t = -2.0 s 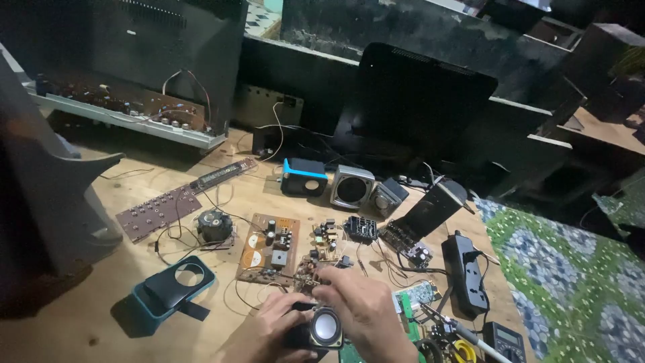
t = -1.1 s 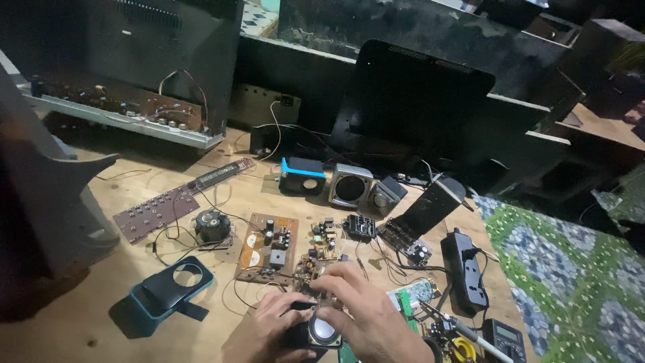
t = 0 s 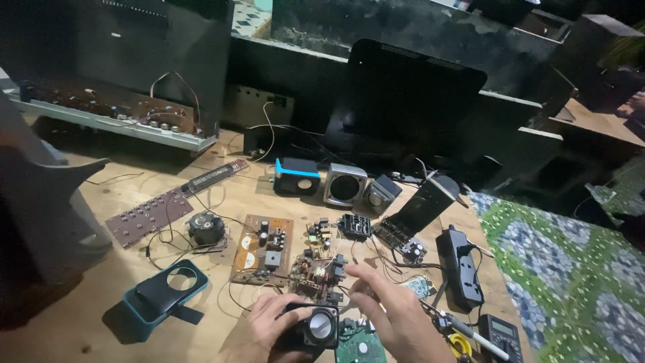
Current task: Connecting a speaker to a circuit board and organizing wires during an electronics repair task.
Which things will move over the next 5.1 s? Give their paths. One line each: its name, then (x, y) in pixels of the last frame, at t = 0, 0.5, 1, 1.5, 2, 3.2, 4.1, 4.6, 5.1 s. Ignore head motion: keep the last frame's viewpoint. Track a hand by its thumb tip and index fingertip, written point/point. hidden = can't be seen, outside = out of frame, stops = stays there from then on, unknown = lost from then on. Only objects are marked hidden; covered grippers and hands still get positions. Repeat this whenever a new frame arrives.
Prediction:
thin metal screwdriver: (346, 308) (346, 306) (345, 306) (348, 300) (340, 299) (363, 323) (345, 340) (344, 330) (345, 332)
right hand: (356, 299)/(347, 269) (356, 295)/(349, 266) (353, 302)/(341, 273) (348, 300)/(343, 261) (345, 297)/(336, 271) (376, 309)/(369, 310) (352, 340)/(347, 336) (349, 319)/(356, 315) (352, 323)/(356, 319)

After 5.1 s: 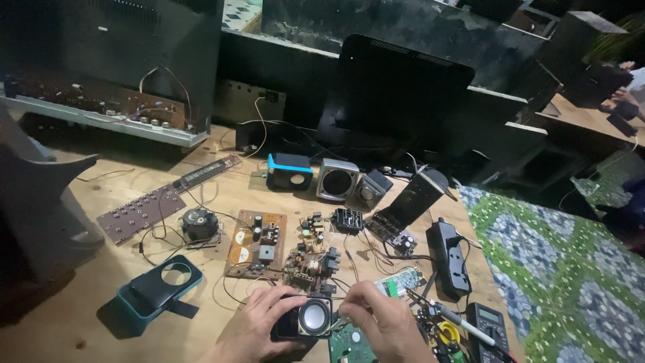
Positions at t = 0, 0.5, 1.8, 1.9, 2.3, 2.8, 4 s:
thin metal screwdriver: (338, 321) (338, 324) hidden hidden (312, 327) (363, 295) hidden
left hand: (303, 344)/(304, 300) (302, 345)/(303, 300) (305, 347)/(304, 300) (305, 347)/(304, 300) (305, 346)/(304, 299) (303, 343)/(303, 299) (299, 327)/(289, 285)
right hand: (345, 312)/(348, 308) (351, 305)/(352, 290) (322, 330)/(320, 322) (323, 334)/(320, 325) (319, 325)/(324, 312) (384, 285)/(393, 264) (331, 316)/(328, 298)

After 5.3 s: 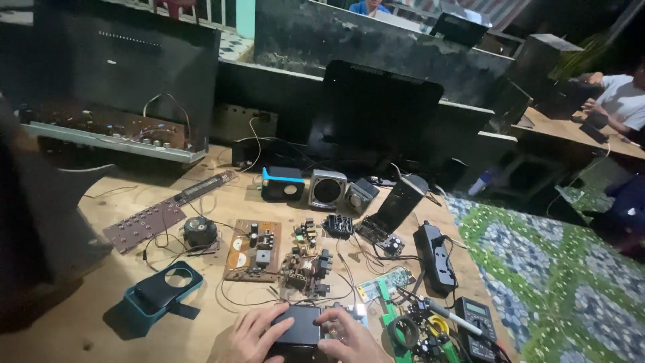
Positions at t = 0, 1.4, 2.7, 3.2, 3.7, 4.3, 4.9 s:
black box speaker with silver cone: (299, 330) (286, 306) stops
thin black speaker wire: hidden (298, 301) (301, 305) (303, 301) (316, 296) (315, 293) (293, 290)
left hand: (289, 355)/(291, 320) (263, 303)/(262, 293) (292, 307)/(291, 298) (291, 303)/(285, 301) (291, 293)/(289, 293) (289, 286)/(289, 287) (285, 291)/(287, 289)
right hand: (326, 344)/(318, 321) (333, 282)/(336, 283) (314, 307)/(317, 303) (316, 302)/(320, 297) (360, 326)/(357, 312) (340, 303)/(342, 296) (299, 298)/(302, 291)

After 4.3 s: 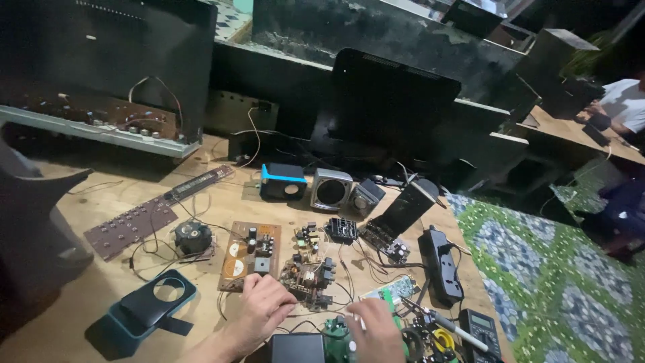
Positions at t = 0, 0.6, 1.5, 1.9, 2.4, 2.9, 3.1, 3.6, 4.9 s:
thin black speaker wire: (321, 312) (296, 308) stops
right hand: (347, 321)/(348, 313) (303, 316)/(307, 309) stops

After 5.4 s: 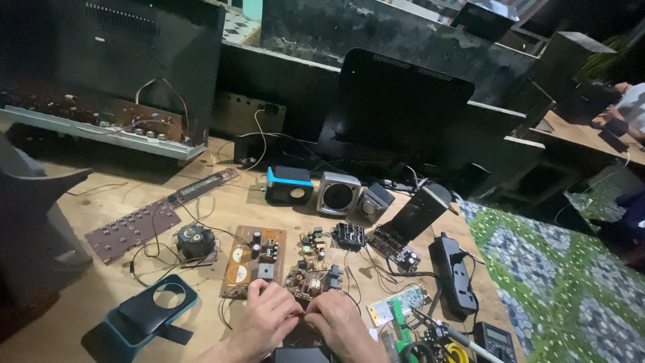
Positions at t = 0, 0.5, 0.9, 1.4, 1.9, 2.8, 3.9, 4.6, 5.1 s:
black box speaker with silver cone: (301, 356) (301, 356) (301, 356) (301, 356) (301, 356) (301, 356) (301, 356) outside outside
thin black speaker wire: (303, 316) (303, 315) (303, 316) (304, 315) (304, 313) (322, 325) (331, 323) (314, 325) (319, 315)
left hand: (297, 319)/(299, 314) (298, 316)/(297, 315) (297, 316)/(297, 315) (299, 318)/(298, 315) (295, 320)/(298, 315) (302, 319)/(299, 320) (293, 346)/(289, 321) outside/(296, 359) (302, 314)/(301, 308)
right hand: (308, 319)/(312, 317) (308, 321)/(311, 318) (306, 323)/(308, 317) (308, 319)/(311, 317) (307, 321)/(308, 319) (351, 305)/(351, 310) (369, 293)/(366, 285) (344, 318)/(337, 318) (337, 298)/(336, 301)

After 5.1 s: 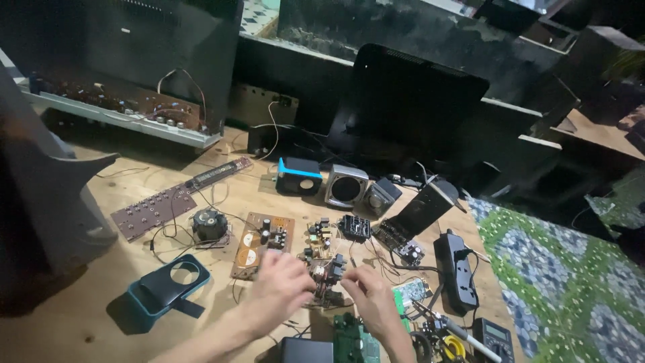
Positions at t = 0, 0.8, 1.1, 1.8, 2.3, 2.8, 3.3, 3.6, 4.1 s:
left hand: (311, 295)/(311, 289) (316, 285)/(315, 276) stops
right hand: (345, 283)/(344, 286) (340, 289)/(338, 288) (338, 290)/(337, 288) (337, 293)/(335, 292) (332, 295)/(332, 292) (333, 294)/(333, 294) (333, 294)/(333, 294) (333, 296)/(333, 296) (332, 300)/(327, 295)

